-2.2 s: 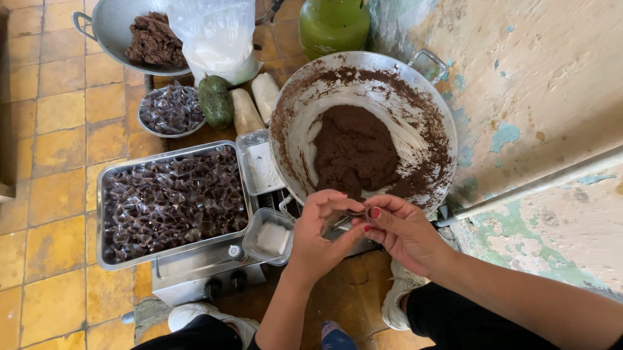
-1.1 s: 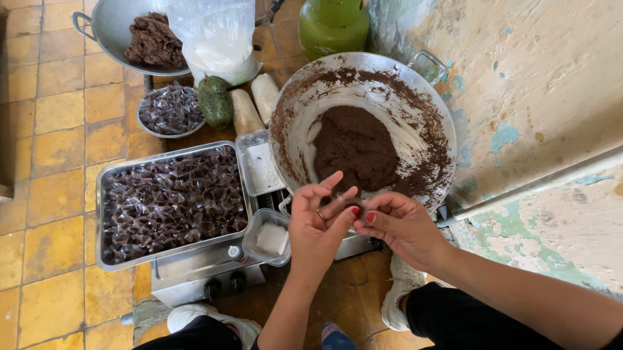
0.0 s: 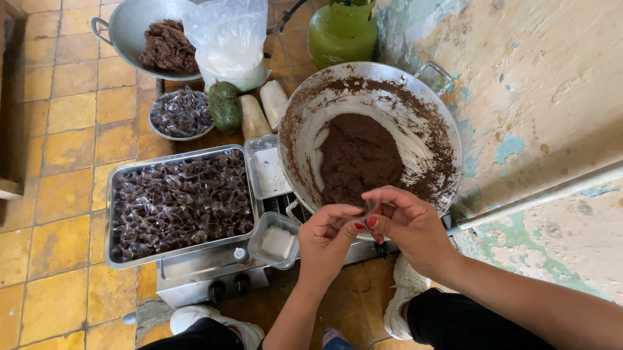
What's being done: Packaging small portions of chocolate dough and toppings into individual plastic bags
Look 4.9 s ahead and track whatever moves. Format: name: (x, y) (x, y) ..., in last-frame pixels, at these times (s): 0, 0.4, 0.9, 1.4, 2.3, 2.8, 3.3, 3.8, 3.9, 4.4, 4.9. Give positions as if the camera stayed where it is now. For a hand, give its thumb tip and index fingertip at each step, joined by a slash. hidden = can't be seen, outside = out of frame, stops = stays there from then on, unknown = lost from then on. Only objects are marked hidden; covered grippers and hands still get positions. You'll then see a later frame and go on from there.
small plastic-wrapped chocolate dough portion: (368, 212) (367, 213) (368, 211) (366, 213) (355, 213) (363, 210) (364, 211) (362, 211) (362, 211) (357, 210) (330, 204)
left hand: (357, 223)/(356, 212) (356, 224)/(356, 212) (356, 224)/(356, 210) (357, 223)/(357, 211) (340, 213)/(342, 206) (351, 220)/(355, 206) (350, 220)/(353, 207) (348, 215)/(354, 209) (347, 215)/(352, 207) (343, 214)/(350, 204) (320, 207)/(320, 189)
right hand: (372, 221)/(364, 197) (375, 222)/(371, 203) (376, 220)/(371, 208) (374, 221)/(371, 207) (373, 220)/(367, 211) (377, 216)/(372, 209) (367, 229)/(368, 215) (359, 236)/(365, 220) (361, 237)/(367, 216) (362, 226)/(366, 212) (344, 217)/(337, 188)

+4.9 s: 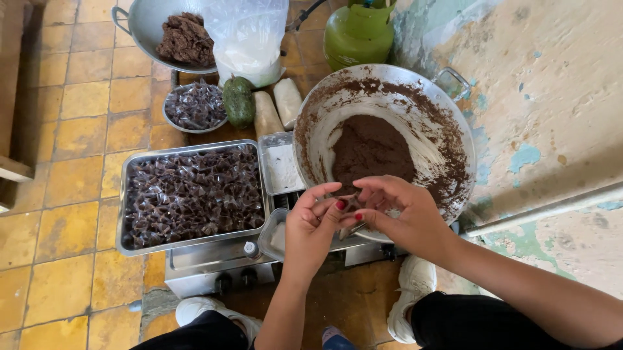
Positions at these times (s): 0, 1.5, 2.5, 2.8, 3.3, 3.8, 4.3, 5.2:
small plastic-wrapped chocolate dough portion: (349, 201) (359, 205) (309, 193) (248, 188) (202, 202) (203, 211) (186, 216) hidden
left hand: (339, 204)/(339, 186) (347, 204)/(354, 196) (306, 195)/(305, 184) (239, 201)/(231, 179) (151, 222)/(142, 206) (105, 228)/(89, 215) (80, 234)/(65, 226) (101, 222)/(87, 212)
right hand: (363, 215)/(358, 185) (387, 250)/(378, 244) (317, 193)/(322, 178) (258, 192)/(253, 180) (208, 203)/(204, 199) (195, 213)/(195, 209) (178, 219)/(178, 215) (222, 232)/(221, 211)

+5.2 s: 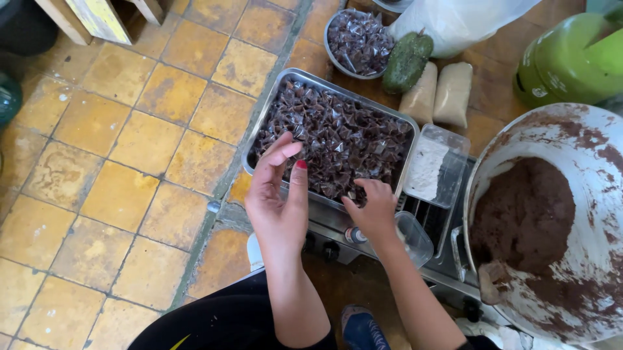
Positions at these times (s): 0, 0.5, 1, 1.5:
small plastic-wrapped chocolate dough portion: hidden (359, 183) (378, 175) (377, 178)
left hand: (300, 163)/(297, 146) (334, 169)/(332, 153) (369, 180)/(372, 170) (370, 179)/(372, 168)
right hand: (344, 203)/(355, 183) (353, 184)/(356, 178) (379, 183)/(387, 174) (374, 202)/(387, 184)

